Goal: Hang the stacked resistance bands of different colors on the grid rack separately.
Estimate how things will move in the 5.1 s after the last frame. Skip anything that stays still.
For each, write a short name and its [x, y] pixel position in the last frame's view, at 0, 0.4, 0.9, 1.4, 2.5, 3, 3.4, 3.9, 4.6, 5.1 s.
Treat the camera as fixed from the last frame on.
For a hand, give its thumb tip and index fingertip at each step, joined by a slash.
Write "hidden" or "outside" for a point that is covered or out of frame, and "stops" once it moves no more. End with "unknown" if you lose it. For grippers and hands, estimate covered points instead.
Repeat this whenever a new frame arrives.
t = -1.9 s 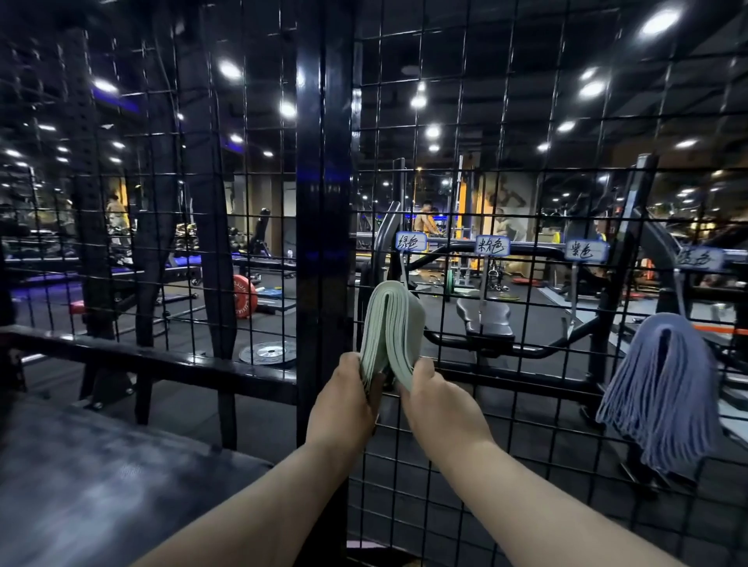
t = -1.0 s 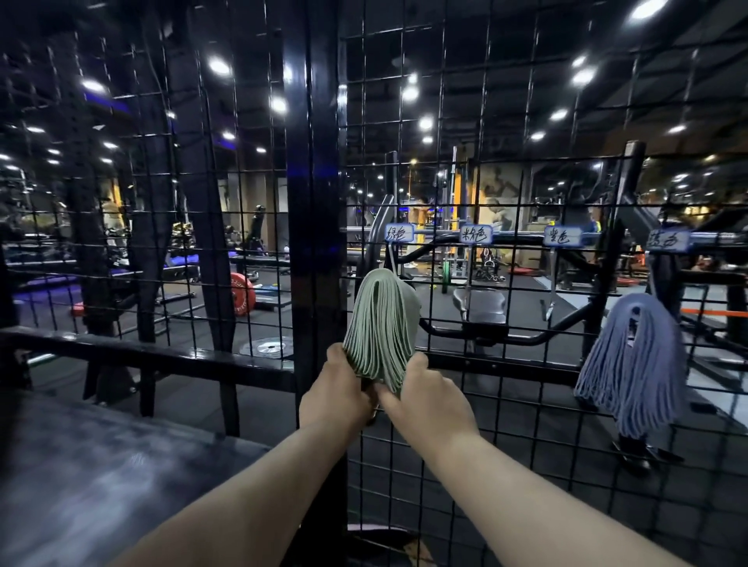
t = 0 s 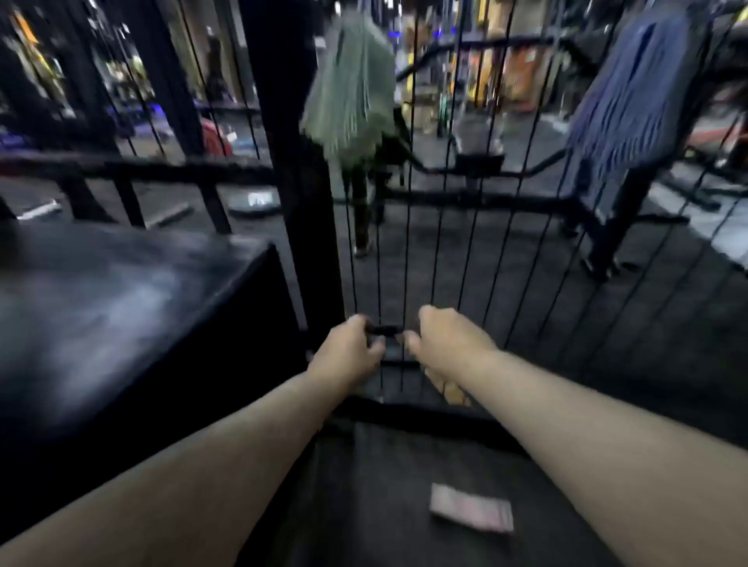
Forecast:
stack of purple resistance bands: hidden outside outside outside outside outside outside [433, 484] [610, 385] hidden
left hand: [383, 334]/[371, 324] [379, 514]/[380, 508] outside outside outside outside outside [420, 470]/[424, 467] [575, 262]/[544, 276] [722, 128]/[708, 162]
right hand: [408, 326]/[425, 331] [446, 514]/[446, 508] outside outside outside outside outside [441, 456]/[429, 453] [589, 249]/[530, 277] [688, 284]/[704, 161]

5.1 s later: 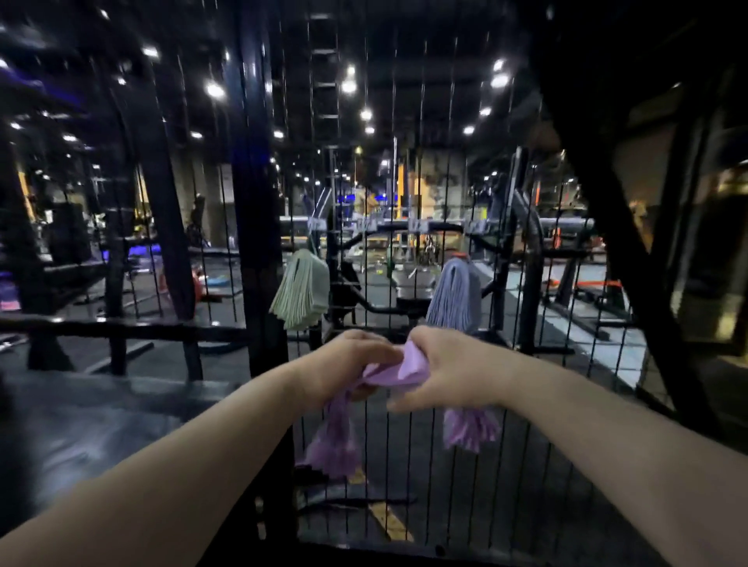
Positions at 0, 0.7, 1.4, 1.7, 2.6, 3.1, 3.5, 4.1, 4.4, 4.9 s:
stack of purple resistance bands: [397, 388] [411, 355] [411, 349] [407, 353] [409, 322] [410, 315] [409, 325] [409, 327] [412, 323] [414, 310]
left hand: [402, 358]/[396, 370] [402, 335]/[409, 305] [392, 294]/[400, 283] [399, 291]/[405, 275] [386, 270]/[401, 262] [391, 255]/[395, 259] [396, 263]/[399, 256] [402, 280]/[401, 277] [404, 279]/[405, 277] [409, 306]/[408, 301]
right hand: [389, 411]/[403, 367] [402, 324]/[418, 339] [407, 302]/[412, 315] [401, 306]/[396, 285] [415, 271]/[418, 260] [418, 264]/[425, 250] [416, 268]/[427, 259] [413, 287]/[416, 276] [414, 284]/[416, 278] [412, 293]/[416, 280]

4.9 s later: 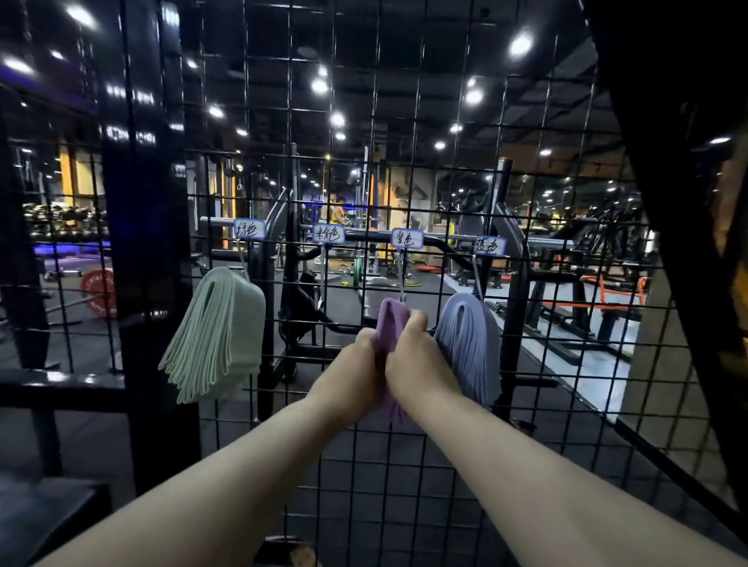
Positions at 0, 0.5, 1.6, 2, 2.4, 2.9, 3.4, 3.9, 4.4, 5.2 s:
stack of purple resistance bands: [390, 346] [388, 348] [384, 332] stops
left hand: [394, 368]/[391, 356] [381, 390]/[373, 391] [368, 437]/[366, 426] outside outside outside outside outside outside outside
right hand: [399, 346]/[404, 324] [393, 394]/[393, 390] [385, 429]/[389, 430] outside outside outside outside outside outside outside

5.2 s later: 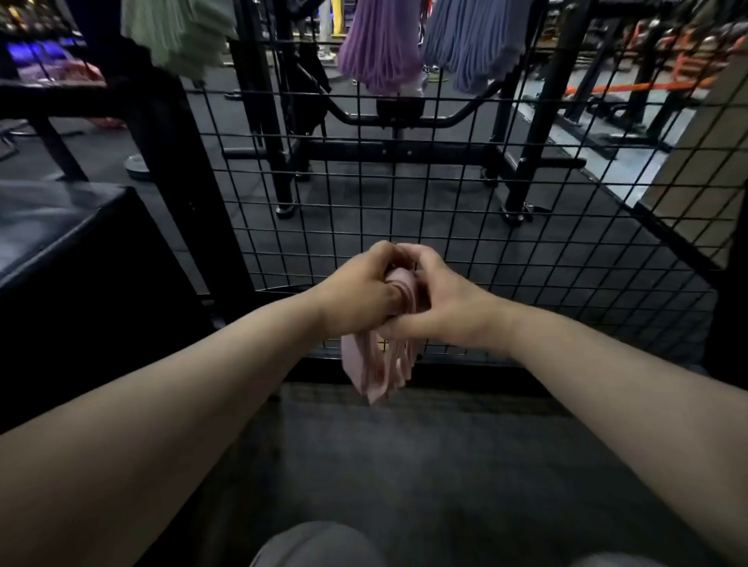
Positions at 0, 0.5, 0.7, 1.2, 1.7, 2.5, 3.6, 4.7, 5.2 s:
stack of pink resistance bands: [386, 337] [389, 332] [382, 318] [371, 292] [388, 207] [331, 136] outside outside outside
left hand: [398, 289]/[411, 260] [399, 300]/[400, 256] [397, 288]/[396, 234] [365, 275]/[383, 218] [328, 254]/[366, 221] [310, 136]/[360, 25] outside outside outside
right hand: [382, 331]/[390, 245] [394, 307]/[384, 262] [382, 299]/[386, 284] [368, 205]/[394, 227] [409, 238]/[416, 230] [298, 69]/[315, 26] outside outside outside

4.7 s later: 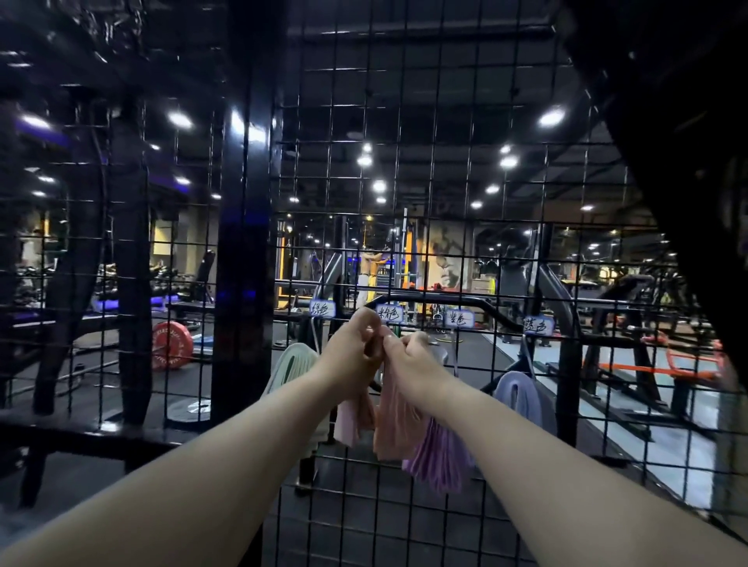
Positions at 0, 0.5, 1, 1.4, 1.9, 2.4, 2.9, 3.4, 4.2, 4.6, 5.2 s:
stack of pink resistance bands: [385, 401] [383, 409] [376, 411] [379, 422] [381, 423] [379, 422] [384, 423] [385, 423] [379, 404] [379, 410] [375, 413]
left hand: [383, 336]/[383, 329] [372, 357]/[378, 348] [372, 357]/[375, 355] [370, 368]/[374, 364] [376, 395]/[382, 393] [373, 401]/[382, 391] [370, 389]/[380, 391] [375, 393]/[387, 395] [371, 439]/[371, 414] [372, 451]/[381, 423] [371, 469]/[373, 428]
right hand: [385, 325]/[399, 344] [381, 340]/[394, 356] [386, 348]/[399, 356] [383, 361]/[395, 372] [378, 386]/[393, 380] [372, 401]/[386, 392] [365, 396]/[390, 395] [375, 401]/[392, 396] [396, 419]/[389, 411] [381, 458]/[379, 409] [391, 444]/[387, 427]

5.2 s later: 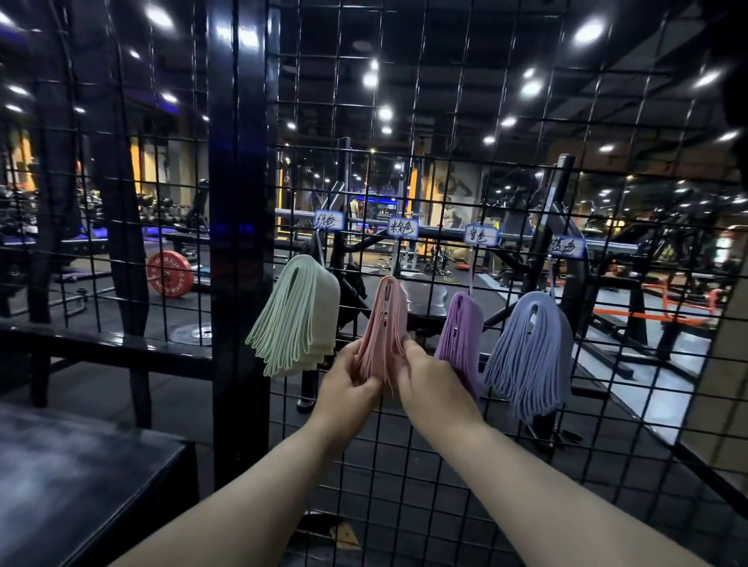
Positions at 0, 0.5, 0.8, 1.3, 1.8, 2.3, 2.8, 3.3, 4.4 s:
left hand: [379, 381]/[381, 343] [381, 375]/[388, 347] [383, 374]/[381, 348] [372, 387]/[376, 348] [381, 390]/[374, 346] [384, 377]/[381, 340] [398, 386]/[385, 347] [391, 384]/[386, 338] [376, 381]/[377, 342]
right hand: [400, 357]/[396, 342] [407, 386]/[404, 388] [398, 373]/[401, 373] [372, 382]/[401, 342] [400, 381]/[405, 385] [397, 381]/[397, 364] [414, 379]/[400, 356] [415, 385]/[400, 372] [408, 389]/[397, 386]

